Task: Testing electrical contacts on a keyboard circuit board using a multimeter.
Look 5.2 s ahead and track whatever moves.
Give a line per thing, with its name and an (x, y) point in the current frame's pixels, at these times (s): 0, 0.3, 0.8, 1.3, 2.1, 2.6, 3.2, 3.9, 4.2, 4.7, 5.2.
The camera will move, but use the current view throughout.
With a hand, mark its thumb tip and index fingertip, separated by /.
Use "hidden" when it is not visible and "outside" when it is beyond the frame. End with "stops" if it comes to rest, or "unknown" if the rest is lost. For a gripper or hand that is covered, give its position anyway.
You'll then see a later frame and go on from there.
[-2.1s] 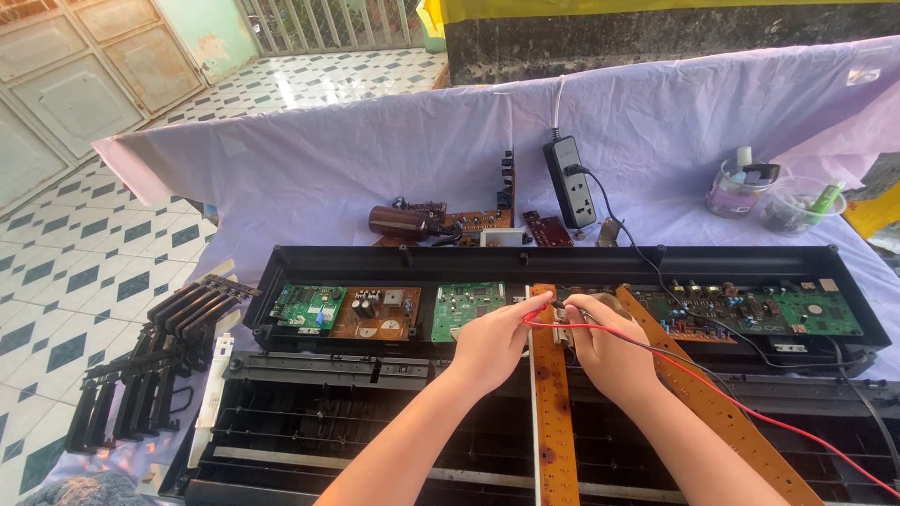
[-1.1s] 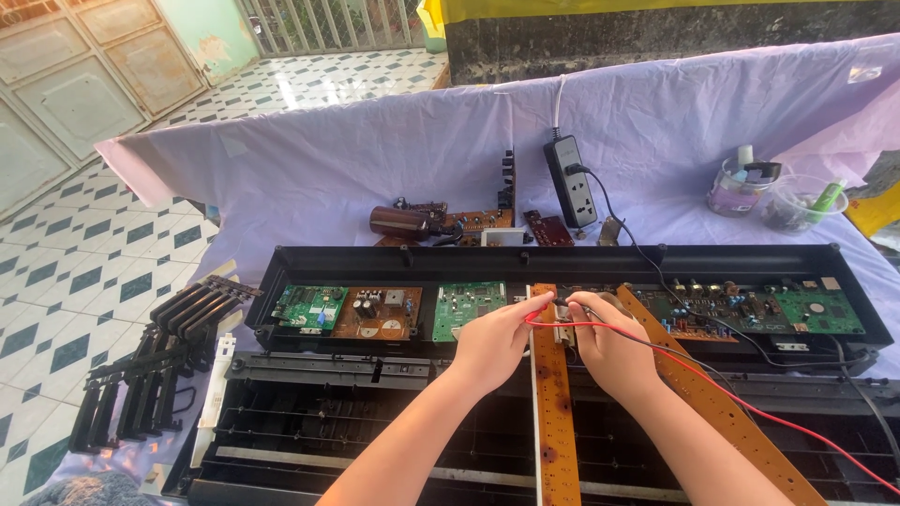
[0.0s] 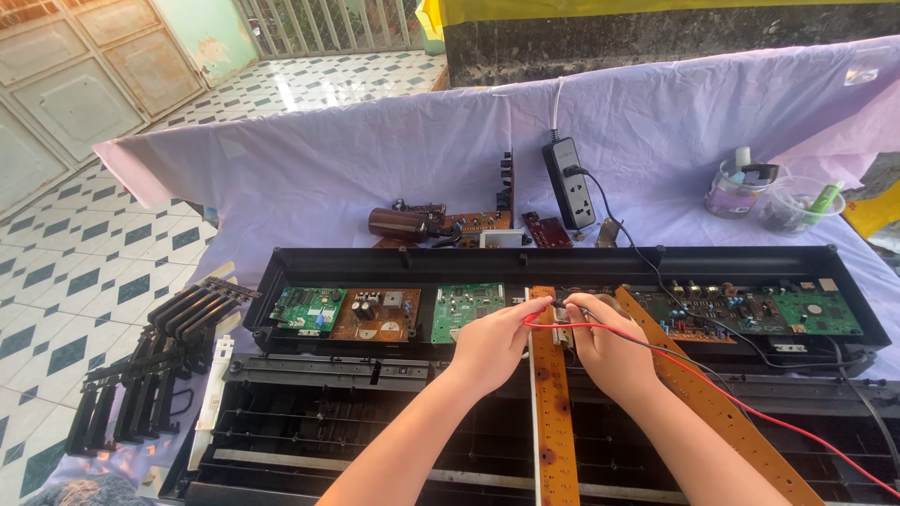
red multimeter probe: (532, 318) (531, 318) (532, 323) (528, 319) (530, 321) (535, 323) (537, 340) (537, 345) (537, 347) (559, 340) (569, 307)
black multimeter probe: (568, 306) (566, 306) (556, 310) (557, 308) (556, 309) (550, 315) (548, 323) (548, 335) (547, 343) (568, 345) (579, 312)
left hand: (527, 322)/(546, 300) (526, 323)/(545, 302) (528, 326)/(545, 307) (529, 322)/(541, 307) (532, 324)/(540, 305) (529, 329)/(541, 307) (529, 338)/(541, 311) (533, 342)/(552, 315) (535, 345)/(552, 325) (537, 339)/(552, 319) (533, 331)/(529, 303)
right hand: (571, 310)/(566, 305) (570, 311)/(566, 307) (560, 322)/(553, 309) (559, 320)/(554, 311) (561, 319)/(555, 310) (546, 330)/(540, 315) (548, 343)/(537, 328) (553, 340)/(540, 338) (547, 346)/(541, 343) (543, 336)/(545, 334) (576, 305)/(581, 299)

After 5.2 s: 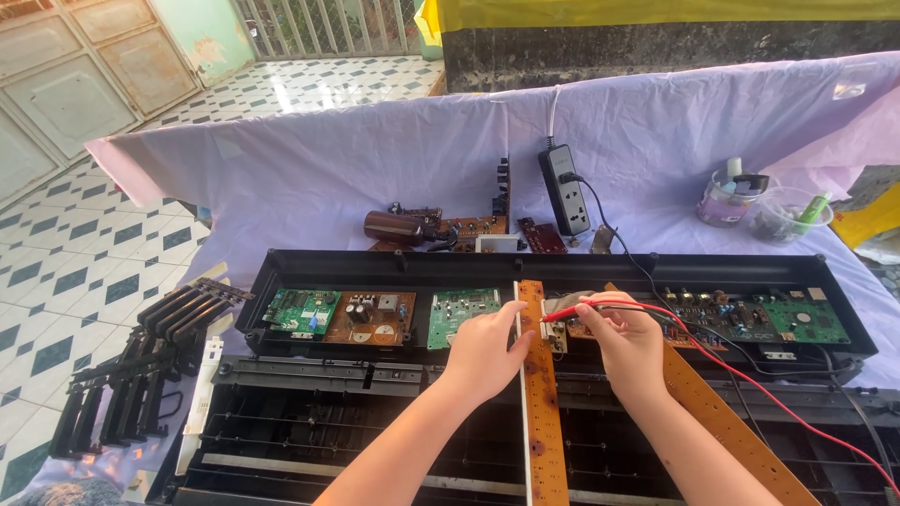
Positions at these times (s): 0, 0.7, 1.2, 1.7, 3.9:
red multimeter probe: (567, 312) (585, 303) (611, 294) (660, 301) hidden
black multimeter probe: (577, 318) (597, 310) (617, 313) (670, 316) hidden
long orange circuit board with white edge: (543, 415) (545, 414) (564, 432) (559, 495) outside
left hand: (530, 336)/(526, 308) (532, 337)/(538, 302) (550, 344)/(554, 292) (537, 391)/(517, 350) (542, 471)/(569, 426)
right hand: (573, 311)/(579, 305) (599, 303)/(605, 294) (637, 289)/(635, 281) (702, 291)/(688, 291) (882, 214)/(844, 222)

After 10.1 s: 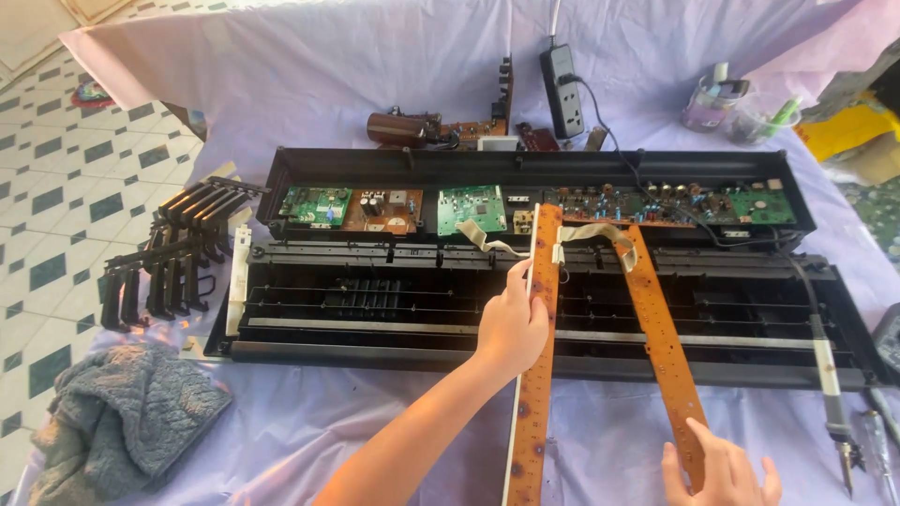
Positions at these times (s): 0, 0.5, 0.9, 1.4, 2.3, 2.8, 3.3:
long orange circuit board with white edge: (533, 370) (536, 356) (534, 365) (530, 375) (542, 349) (533, 352) (533, 358)
shorter orange circuit board: (664, 344) (662, 340) (657, 351) (622, 350) (630, 349) (616, 353) (618, 358)
right hand: (677, 445)/(693, 426) (692, 461)/(713, 430) (717, 443)/(734, 409) (645, 318)/(657, 291) (639, 331)/(645, 282) (629, 344)/(618, 321) (632, 341)/(621, 323)

